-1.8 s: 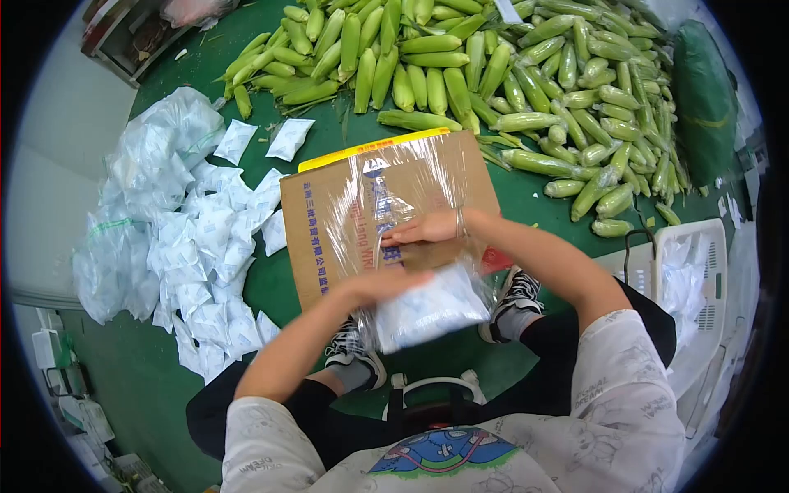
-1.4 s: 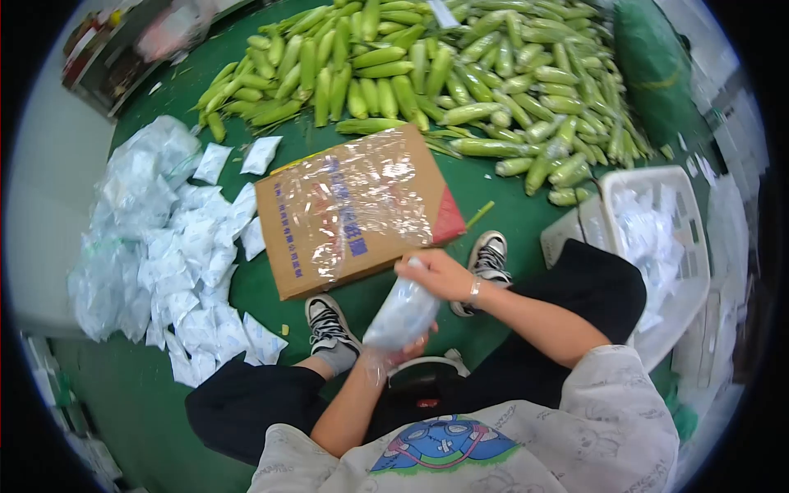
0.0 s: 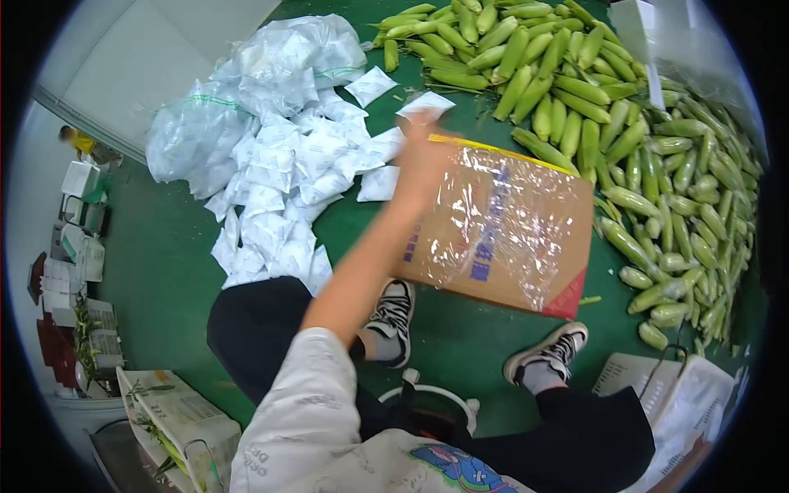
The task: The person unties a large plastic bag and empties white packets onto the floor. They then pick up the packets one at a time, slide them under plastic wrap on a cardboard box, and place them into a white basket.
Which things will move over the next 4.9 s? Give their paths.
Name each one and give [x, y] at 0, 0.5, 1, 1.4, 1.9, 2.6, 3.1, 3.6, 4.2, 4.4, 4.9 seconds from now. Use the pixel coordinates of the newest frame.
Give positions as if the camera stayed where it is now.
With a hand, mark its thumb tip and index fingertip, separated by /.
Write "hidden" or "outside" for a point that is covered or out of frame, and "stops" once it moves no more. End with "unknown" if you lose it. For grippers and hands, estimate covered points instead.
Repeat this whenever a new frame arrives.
white packet: hidden [330, 132] [529, 238] [507, 248] [496, 259] [506, 267] [518, 273] [474, 337] [494, 358] [482, 334] [576, 407]
clear plastic wrap: [503, 222] [503, 222] [505, 211] [501, 204] [515, 209] [495, 193] [506, 210] [512, 222] [499, 222] stops
left hand: [456, 147]/[438, 119] [338, 160]/[313, 134] [502, 260]/[527, 210] [482, 275]/[464, 224] [460, 258]/[461, 277] [495, 280]/[515, 256] [521, 289]/[519, 252] [504, 318]/[491, 320] [472, 346]/[503, 349] [459, 312]/[450, 287] [601, 384]/[572, 421]

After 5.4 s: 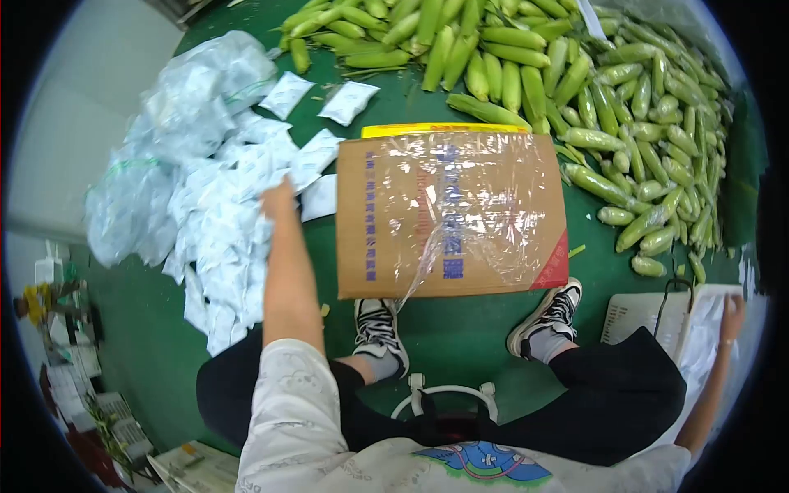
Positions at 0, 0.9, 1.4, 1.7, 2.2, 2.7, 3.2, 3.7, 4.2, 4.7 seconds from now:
white packet: hidden [478, 199] [499, 227] [494, 234] [478, 279] [469, 308] [489, 264] [474, 336] [458, 472] [471, 387]
clear plastic wrap: [454, 207] [500, 207] [457, 187] [471, 180] [473, 186] [473, 202] [462, 188] [478, 200] [454, 210] [454, 210]
left hand: [285, 174]/[257, 197] [471, 193]/[478, 172] [472, 227]/[450, 181] [409, 268]/[406, 280] [481, 305]/[504, 255] [477, 316]/[475, 298] [494, 273]/[472, 242] [508, 312]/[485, 294] [512, 443]/[513, 440] [442, 369]/[433, 351]
right hand: [730, 296]/[736, 293] [559, 300]/[553, 291] [502, 257]/[501, 202] [521, 273]/[493, 204] [485, 306]/[475, 236] [511, 318]/[502, 286] [509, 273]/[483, 262] [467, 278]/[446, 257] [492, 394]/[477, 367] [490, 403]/[512, 376]

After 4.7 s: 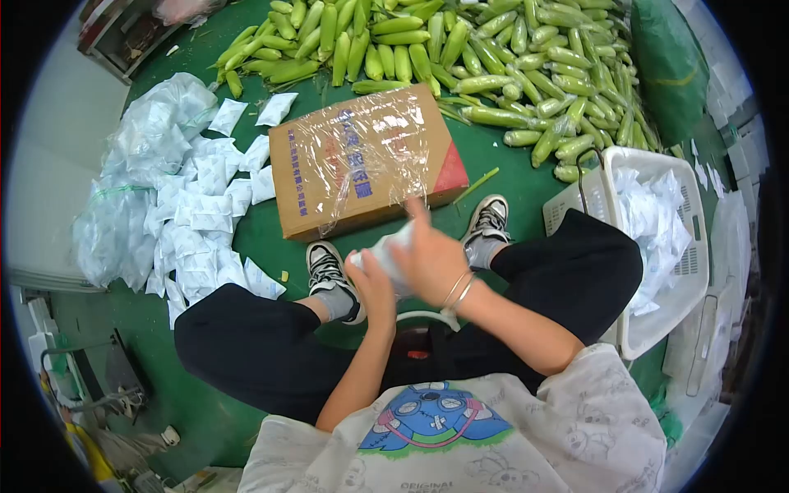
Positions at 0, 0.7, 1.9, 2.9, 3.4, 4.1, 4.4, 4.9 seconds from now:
white packet: [388, 259] [442, 301] hidden hidden hidden hidden hidden hidden
white packet: hidden hidden [271, 101] [369, 158] [380, 155] [389, 166] [373, 206] [373, 157]
clear plastic wrap: [360, 158] [360, 158] [367, 150] [352, 136] [346, 122] [369, 117] [354, 130] [353, 106]
left hand: [364, 254]/[359, 250] [467, 235]/[451, 230] [291, 124]/[252, 100] [334, 221]/[324, 221] [375, 164]/[380, 138] [382, 183]/[387, 152] [388, 204]/[392, 187] [382, 135]/[363, 132]
right hand: [394, 248]/[409, 228] [463, 240]/[443, 245] [428, 205]/[421, 181] [399, 182]/[372, 136] [387, 173]/[367, 157] [398, 140]/[395, 137] [414, 209]/[392, 174] [368, 131]/[361, 141]

